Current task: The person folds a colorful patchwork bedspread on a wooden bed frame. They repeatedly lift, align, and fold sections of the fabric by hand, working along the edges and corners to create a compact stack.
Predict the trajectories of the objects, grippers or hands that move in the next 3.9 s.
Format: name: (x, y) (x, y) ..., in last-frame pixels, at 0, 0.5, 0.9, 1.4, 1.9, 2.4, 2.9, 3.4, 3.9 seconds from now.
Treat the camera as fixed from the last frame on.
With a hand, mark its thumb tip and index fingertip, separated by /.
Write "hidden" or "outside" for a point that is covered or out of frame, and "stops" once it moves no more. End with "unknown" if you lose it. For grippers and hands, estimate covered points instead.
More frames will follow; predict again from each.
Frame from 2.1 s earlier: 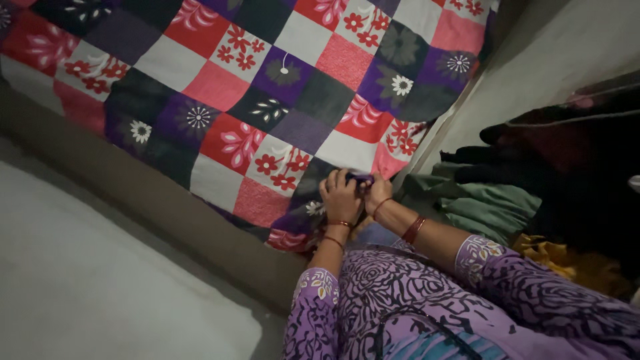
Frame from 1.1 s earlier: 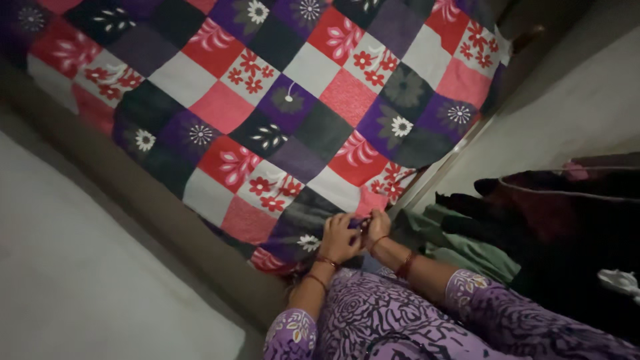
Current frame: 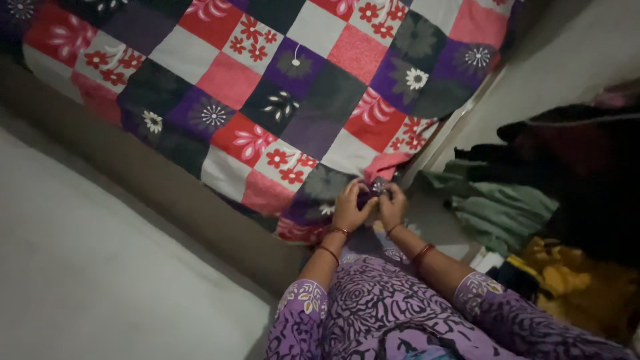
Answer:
floral patchwork bedspread: (270, 90) (266, 114) (263, 121) (258, 127) (258, 128) (252, 141) (253, 137) (255, 152) (247, 142)
left hand: (375, 201)/(366, 192) (342, 222)/(339, 217) (340, 218)/(332, 221) (336, 222)/(331, 222) (332, 259)/(337, 242) (335, 269)/(336, 260) (334, 266)/(332, 254) (301, 269)/(302, 251) (299, 251)/(302, 237)
right hand: (382, 192)/(381, 189) (396, 211)/(392, 207) (356, 230)/(361, 223) (339, 230)/(339, 222) (345, 269)/(351, 266) (333, 275)/(325, 254) (348, 261)/(355, 258) (354, 268)/(358, 261) (312, 263)/(307, 252)

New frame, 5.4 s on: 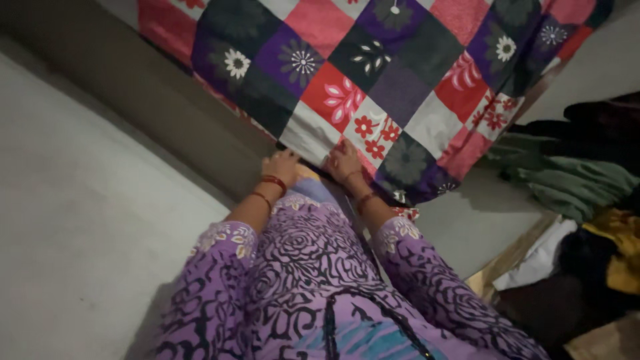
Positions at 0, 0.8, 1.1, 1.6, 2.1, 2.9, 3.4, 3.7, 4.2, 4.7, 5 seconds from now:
floral patchwork bedspread: (370, 80) (370, 44) (366, 31) (360, 25) (357, 21) (310, 3) outside outside outside outside outside
left hand: (300, 174)/(298, 158) (270, 131)/(269, 115) (249, 121)/(247, 105) (249, 104)/(247, 90) (245, 93)/(248, 79) (179, 37)/(186, 33) (160, 15)/(168, 16) (168, 16)/(178, 9) (156, 17)/(162, 3) (138, 3)/(148, 1) outside
right hand: (328, 160)/(331, 152) (311, 138)/(310, 131) (290, 137)/(298, 121) (290, 126)/(295, 112) (289, 134)/(297, 127) (236, 81)/(244, 68) (231, 74)/(241, 78) (220, 97)/(243, 88) (216, 59)/(217, 42) (212, 44)/(211, 31) (205, 35)/(215, 21)

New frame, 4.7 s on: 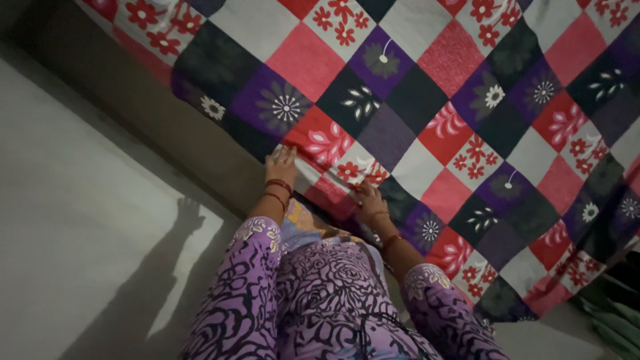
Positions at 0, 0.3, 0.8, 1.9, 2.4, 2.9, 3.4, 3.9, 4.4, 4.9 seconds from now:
floral patchwork bedspread: (415, 130) (418, 122) (417, 124) (413, 109) (406, 82) (378, 57) (376, 67) (349, 50) (326, 49) (324, 42)
left hand: (291, 169)/(293, 159) (289, 160)/(291, 150) (291, 156)/(294, 146) (274, 164)/(273, 150) (254, 137)/(258, 117) (232, 130)/(226, 101) (230, 109)/(231, 99) (234, 94)/(235, 92) (230, 90)/(232, 95) (184, 55)/(185, 56)
right hand: (355, 210)/(351, 193) (350, 203)/(355, 186) (348, 206)/(354, 190) (293, 177)/(297, 150) (269, 149)/(265, 114) (253, 122)/(256, 102) (259, 144)/(259, 123) (251, 119)/(252, 101) (226, 102)/(232, 84) (221, 97)/(227, 99)

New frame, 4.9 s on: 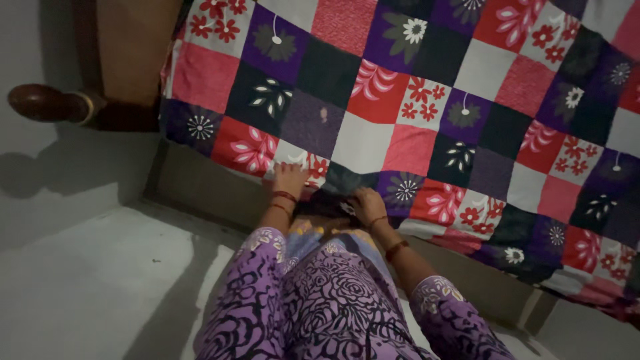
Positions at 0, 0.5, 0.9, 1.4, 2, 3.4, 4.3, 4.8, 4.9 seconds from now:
floral patchwork bedspread: (420, 125) (416, 126) (415, 98) (411, 83) (414, 73) (427, 79) (417, 77) (389, 85) (381, 80)
left hand: (303, 175)/(301, 174) (286, 172)/(287, 174) (286, 176)/(286, 175) (288, 182)/(285, 177) (285, 183)/(285, 177) (282, 175)/(283, 174) (274, 181)/(275, 178) (268, 184)/(270, 179) (257, 183)/(260, 178)
right hand: (350, 200)/(354, 199) (343, 199)/(343, 187) (310, 197)/(304, 182) (289, 191)/(295, 185) (285, 193)/(293, 182) (290, 184)/(294, 179) (279, 192)/(268, 174) (256, 199)/(262, 176) (252, 197)/(265, 177)

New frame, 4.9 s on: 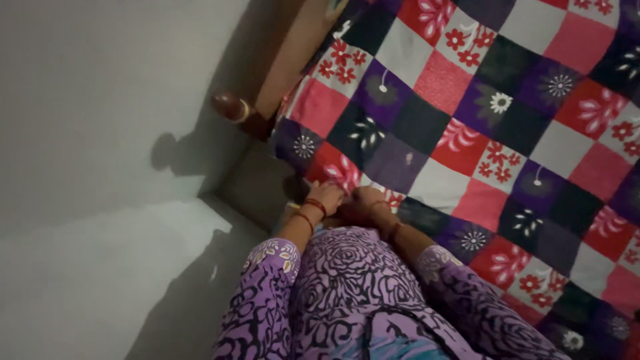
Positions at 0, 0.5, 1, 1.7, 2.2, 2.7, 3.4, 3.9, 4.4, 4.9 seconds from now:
floral patchwork bedspread: (480, 140) (460, 127) (462, 154) (455, 146) (456, 141) (456, 141) (453, 130) (454, 133) (452, 134) (450, 136)
left hand: (337, 204)/(340, 200) (325, 189)/(334, 184) (320, 172)/(321, 173) (306, 178)/(314, 172) (306, 170)/(312, 167) (297, 147)/(291, 134) (284, 143)/(272, 130) (279, 137)/(281, 129) (287, 131)/(286, 137) (285, 126)/(287, 129)
right hand: (342, 214)/(354, 200) (337, 204)/(353, 207) (345, 205)/(355, 207) (319, 171)/(323, 164) (314, 175)/(322, 174) (310, 172)/(320, 177) (310, 173)/(320, 174) (321, 179)/(321, 172) (313, 176)/(320, 174) (301, 166)/(301, 158)

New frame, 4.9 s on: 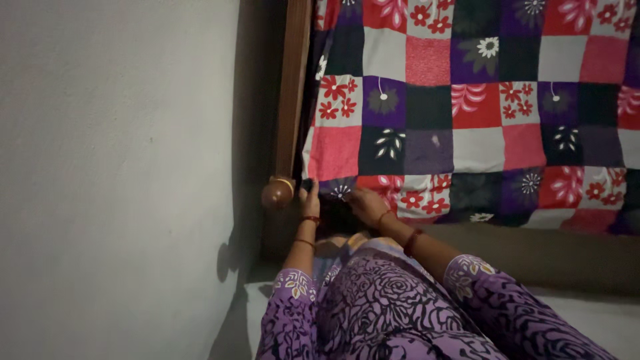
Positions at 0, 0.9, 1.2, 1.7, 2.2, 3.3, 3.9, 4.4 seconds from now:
floral patchwork bedspread: (478, 112) (472, 106) (470, 100) (469, 91) (465, 84) (473, 81) (467, 88) (473, 105)
left hand: (314, 177)/(314, 176) (328, 184)/(321, 185) (333, 188)/(317, 182) (311, 179)/(307, 174) (303, 167)/(302, 166) (320, 155)/(319, 148) (314, 167)/(305, 155) (314, 171)/(312, 162)
right hand: (352, 205)/(348, 199) (321, 177)/(324, 169) (318, 167)/(324, 161) (308, 145)/(317, 138) (323, 155)/(332, 147) (321, 166)/(321, 151) (327, 183)/(324, 183) (321, 185)/(321, 186)

